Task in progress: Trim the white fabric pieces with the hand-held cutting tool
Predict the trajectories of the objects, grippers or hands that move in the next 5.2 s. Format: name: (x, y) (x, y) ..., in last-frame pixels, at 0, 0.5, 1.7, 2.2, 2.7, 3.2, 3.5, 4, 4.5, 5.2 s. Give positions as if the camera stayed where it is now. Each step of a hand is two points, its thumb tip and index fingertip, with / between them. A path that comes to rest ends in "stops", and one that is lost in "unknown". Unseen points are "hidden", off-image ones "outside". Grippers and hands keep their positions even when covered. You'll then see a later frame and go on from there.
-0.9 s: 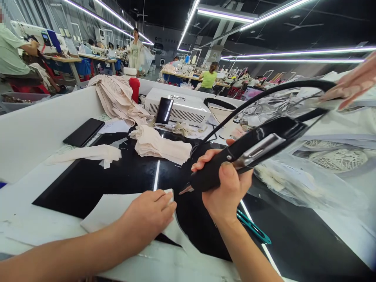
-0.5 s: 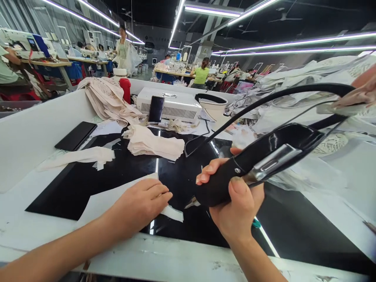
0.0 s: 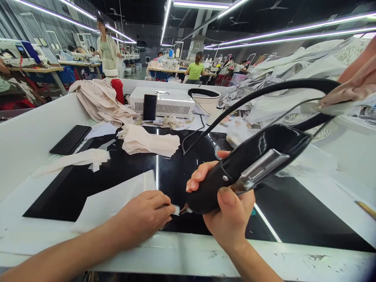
black hand-held cutting tool: (248, 168) (245, 168) (238, 164) (244, 169) (242, 172) (242, 169) (241, 171) (240, 169) (238, 168) (217, 164)
left hand: (172, 214)/(176, 212) (171, 214)/(173, 216) (171, 217)/(175, 215) (169, 217)/(176, 214) (165, 219)/(169, 216) (161, 219)/(166, 213) (160, 224)/(165, 219) (160, 224)/(166, 219) (157, 227)/(164, 221) (159, 226)/(169, 220)
right hand: (220, 184)/(220, 156) (215, 186)/(216, 158) (204, 175)/(213, 153) (212, 178)/(218, 156) (207, 182)/(214, 163) (208, 180)/(218, 156) (208, 181)/(217, 157) (207, 178)/(216, 157) (205, 176)/(215, 155) (189, 173)/(197, 161)

